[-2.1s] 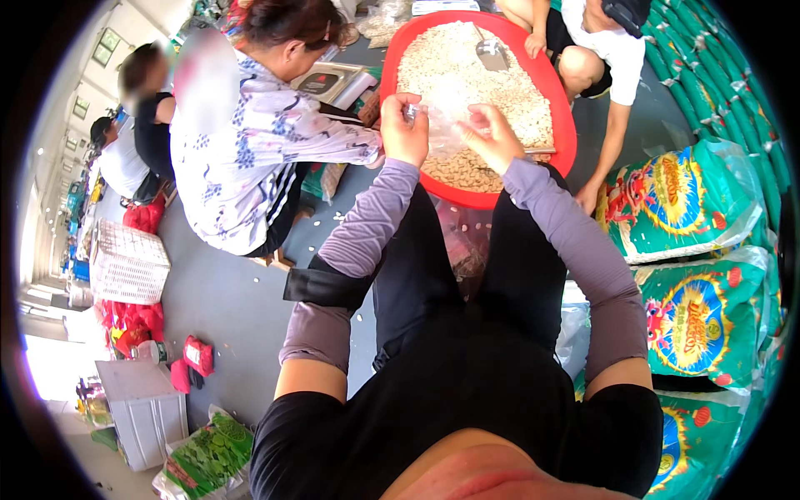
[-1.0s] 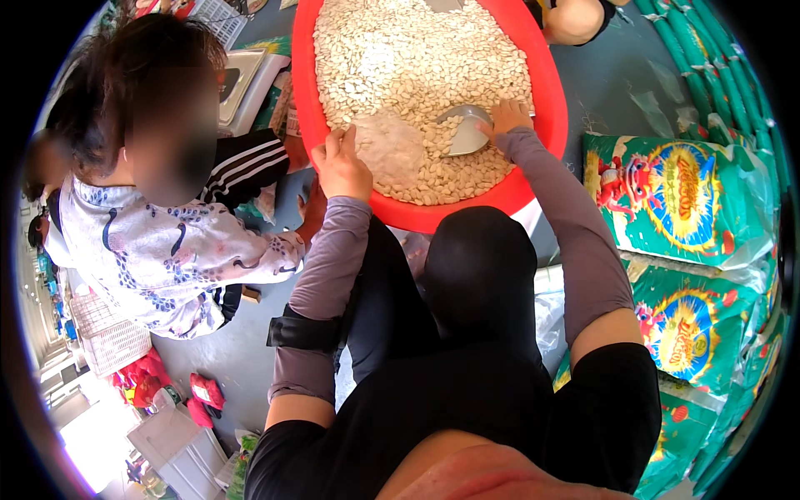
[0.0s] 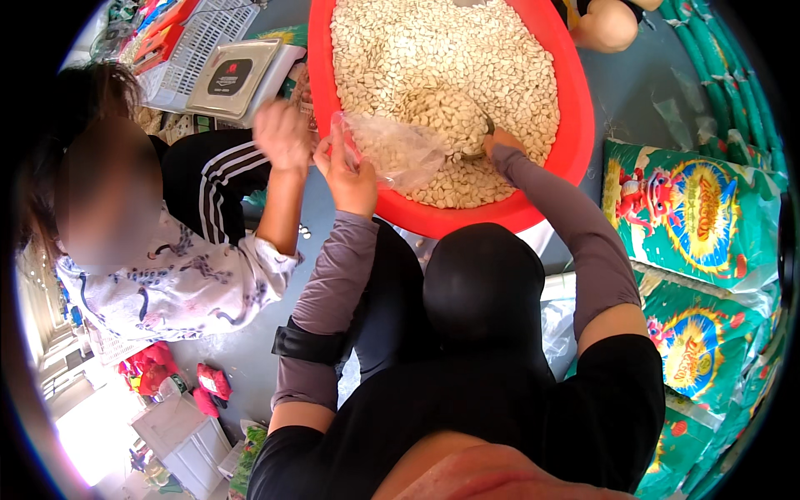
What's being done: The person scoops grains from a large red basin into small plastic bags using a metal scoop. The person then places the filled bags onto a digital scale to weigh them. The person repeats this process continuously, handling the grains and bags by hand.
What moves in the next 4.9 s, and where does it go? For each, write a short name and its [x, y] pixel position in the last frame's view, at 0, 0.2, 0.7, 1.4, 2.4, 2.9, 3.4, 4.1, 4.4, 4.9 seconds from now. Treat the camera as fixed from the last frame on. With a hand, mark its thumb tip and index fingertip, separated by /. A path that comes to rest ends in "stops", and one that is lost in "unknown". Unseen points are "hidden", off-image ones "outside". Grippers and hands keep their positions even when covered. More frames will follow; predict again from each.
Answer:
metal scoop: [458, 122] [479, 90] [489, 127] [472, 119] [484, 94] [484, 130] [499, 95] [496, 125] stops
small clear plastic bag: [392, 151] [410, 157] [440, 164] [423, 167] [441, 163] [434, 172] [425, 162] [418, 157] [302, 204] [333, 234]
left hand: [356, 164]/[336, 122] [385, 163]/[363, 119] [418, 152]/[410, 105] [401, 169]/[383, 130] [415, 181]/[405, 132] [416, 171]/[402, 128] [396, 165]/[377, 131] [376, 160]/[353, 129] [269, 218]/[221, 194] [334, 239]/[319, 227]
right hand: [488, 135]/[495, 140] [514, 107]/[523, 109] [533, 131]/[538, 130] [505, 116]/[504, 112] [516, 113]/[522, 113] [523, 123]/[524, 117] [526, 95]/[533, 88] [458, 102]/[461, 102] [320, 111]/[319, 110] [328, 217]/[329, 205]

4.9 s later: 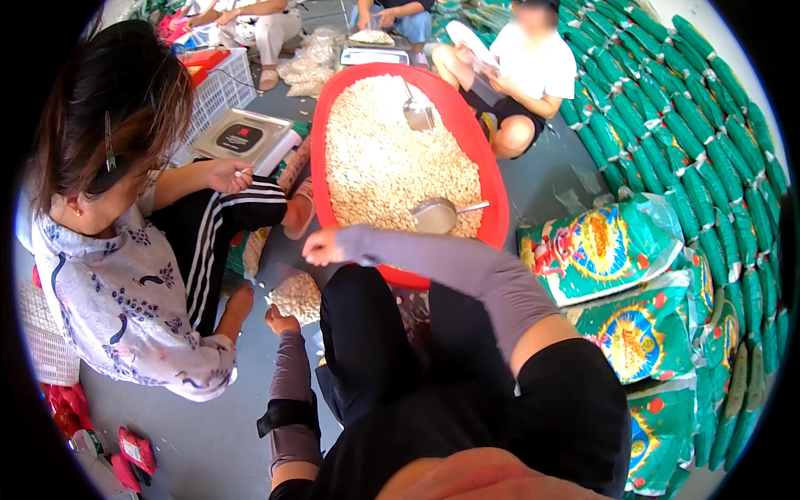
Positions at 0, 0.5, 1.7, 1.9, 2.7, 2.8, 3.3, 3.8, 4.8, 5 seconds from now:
metal scoop: [438, 216] [438, 216] [438, 216] [438, 216] [438, 216] [438, 216] [434, 219] [431, 221] [398, 192] [419, 185]
small clear plastic bag: hidden hidden [530, 294] [558, 285] [569, 222] [562, 227] [474, 196] [371, 221] [387, 229] [391, 228]
left hand: [285, 316]/[272, 302] [271, 341]/[269, 330] [513, 304]/[523, 267] [546, 307]/[544, 247] [541, 265]/[533, 258] [543, 251]/[538, 254] [441, 194]/[443, 206] [351, 214]/[364, 233] [363, 243]/[360, 214] [367, 246]/[359, 214]
right hand: [310, 261]/[308, 257] [509, 307]/[506, 309] [557, 271]/[549, 272] [571, 274]/[566, 267] [557, 265]/[561, 267] [540, 265]/[545, 265] [518, 166]/[518, 178] [450, 217]/[462, 217] [423, 205]/[424, 212] [444, 193]/[444, 202]

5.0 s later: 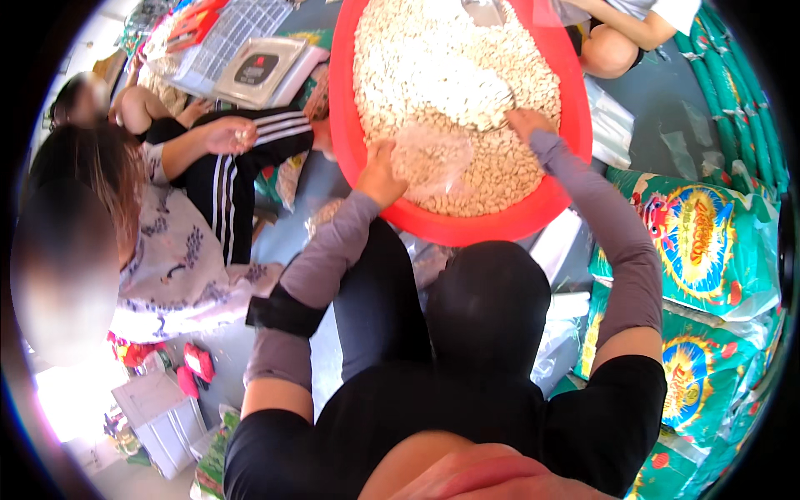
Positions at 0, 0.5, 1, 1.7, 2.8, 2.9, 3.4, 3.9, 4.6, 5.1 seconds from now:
metal scoop: [476, 100] [474, 160] [451, 139] hidden [475, 149] [461, 150] [504, 108] [499, 126] stops
small clear plastic bag: [431, 160] [449, 175] [436, 158] [449, 155] [439, 165] [448, 164] [435, 150] [426, 153] [266, 327] [310, 277]
left hand: [401, 183]/[390, 144] [436, 172]/[432, 122] [418, 170]/[389, 129] [424, 182]/[410, 138] [430, 170]/[409, 131] [437, 175]/[417, 132] [422, 163]/[400, 132] [401, 154]/[388, 121] [239, 318]/[217, 291] [294, 293]/[285, 286]
right hand: [508, 114]/[511, 122] [509, 162]/[516, 168] [491, 148]/[496, 138] [478, 143]/[487, 148] [512, 146]/[521, 155] [490, 150]/[504, 156] [534, 130]/[547, 126] [466, 131]/[487, 118] [563, 273]/[565, 267] [543, 273]/[548, 275]

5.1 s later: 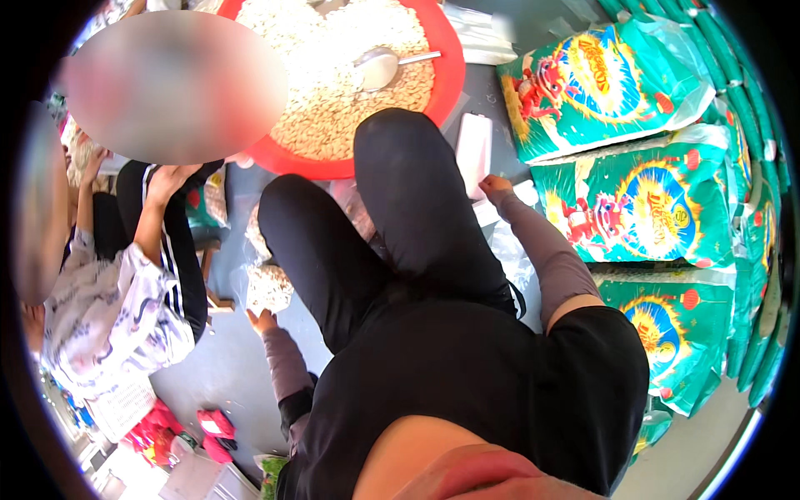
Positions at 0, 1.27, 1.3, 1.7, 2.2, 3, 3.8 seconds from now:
metal scoop: [378, 69] [378, 69] [378, 69] [378, 69] [380, 63] [385, 52] [332, 60]
small clear plastic bag: [268, 286] [144, 113] stops
small clear plastic bag: hidden [482, 168] [474, 175] [488, 96] [324, 90] [321, 138] [320, 132]
left hand: [259, 306]/[249, 305] [447, 112]/[464, 110] [441, 111]/[455, 107] [415, 117]/[397, 96] [243, 103]/[257, 107] [287, 140]/[284, 144] [303, 139]/[286, 116]
right hand: [478, 184]/[484, 185] [520, 132]/[506, 145] [513, 136]/[496, 149] [507, 101]/[504, 93] [415, 55]/[405, 56] [398, 58]/[410, 57] [367, 59]/[381, 67]

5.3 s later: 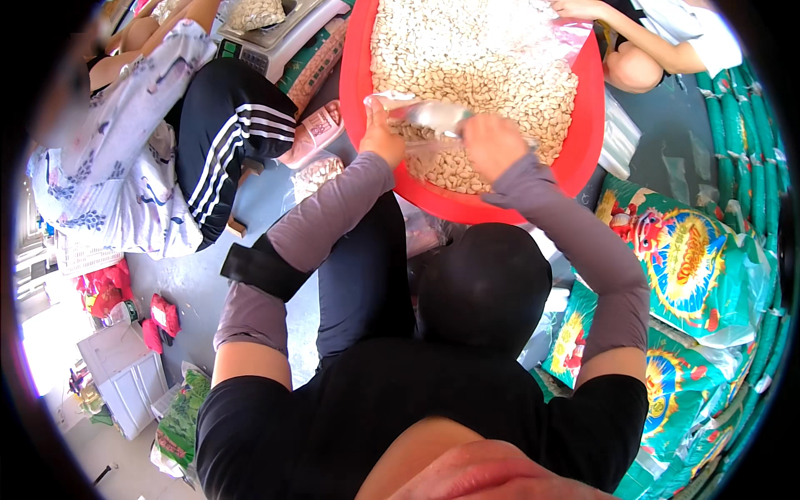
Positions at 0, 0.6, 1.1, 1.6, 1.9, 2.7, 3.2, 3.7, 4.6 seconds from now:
metal scoop: [438, 117] [479, 102] [502, 94] [534, 110] [483, 138] [518, 99] [505, 107] stops
small clear plastic bag: [419, 135] [438, 127] [475, 144] [456, 135] [464, 148] [457, 130] [407, 108] [248, 239] hidden
left hand: [392, 132]/[372, 97] [403, 143]/[397, 98] [437, 150]/[441, 102] [424, 148]/[432, 106] [439, 158]/[449, 113] [422, 144]/[426, 106] [352, 146]/[334, 94] [225, 237]/[202, 214] [250, 232]/[237, 215]
right hand: [470, 137]/[479, 131] [471, 129]/[479, 139] [526, 121]/[526, 131] [569, 141]/[568, 152] [508, 142]/[518, 153] [527, 115]/[547, 112] [473, 79]/[467, 72] [561, 137]/[553, 133] [522, 248]/[526, 251]

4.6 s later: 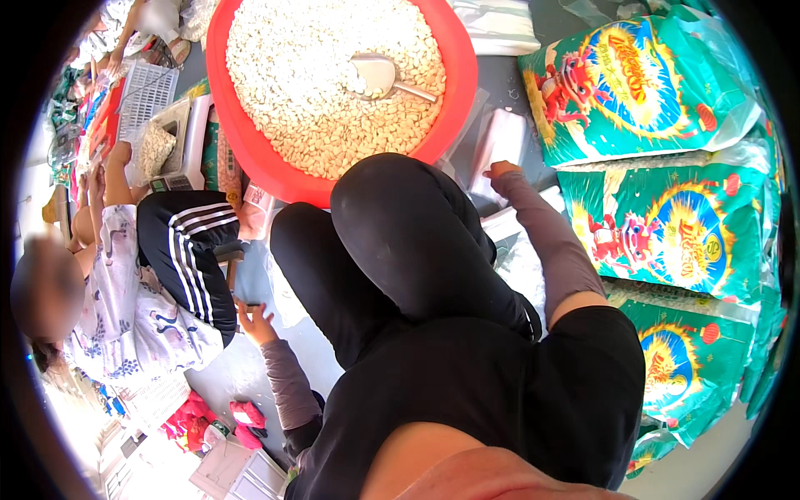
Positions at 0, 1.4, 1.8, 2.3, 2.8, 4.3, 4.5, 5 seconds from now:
metal scoop: [375, 76] [375, 76] [375, 76] [379, 74] [383, 73] [353, 88] [360, 123] [319, 120]
small clear plastic bag: hidden [440, 174] [440, 181] [330, 141] [337, 148] [332, 138] [344, 144] [305, 138]
left hand: [256, 307]/[241, 301] [414, 224]/[424, 196] [339, 198]/[343, 195] [239, 166]/[254, 160] [292, 165]/[296, 167] [317, 163]/[299, 136] [324, 160]/[303, 126] [324, 157]/[288, 127]
right hand: [487, 174]/[495, 175] [438, 223]/[436, 216] [503, 134]/[492, 140] [388, 38]/[389, 47] [394, 87]/[414, 89] [394, 79]/[407, 87] [395, 106]/[413, 106] [343, 125]/[354, 106]

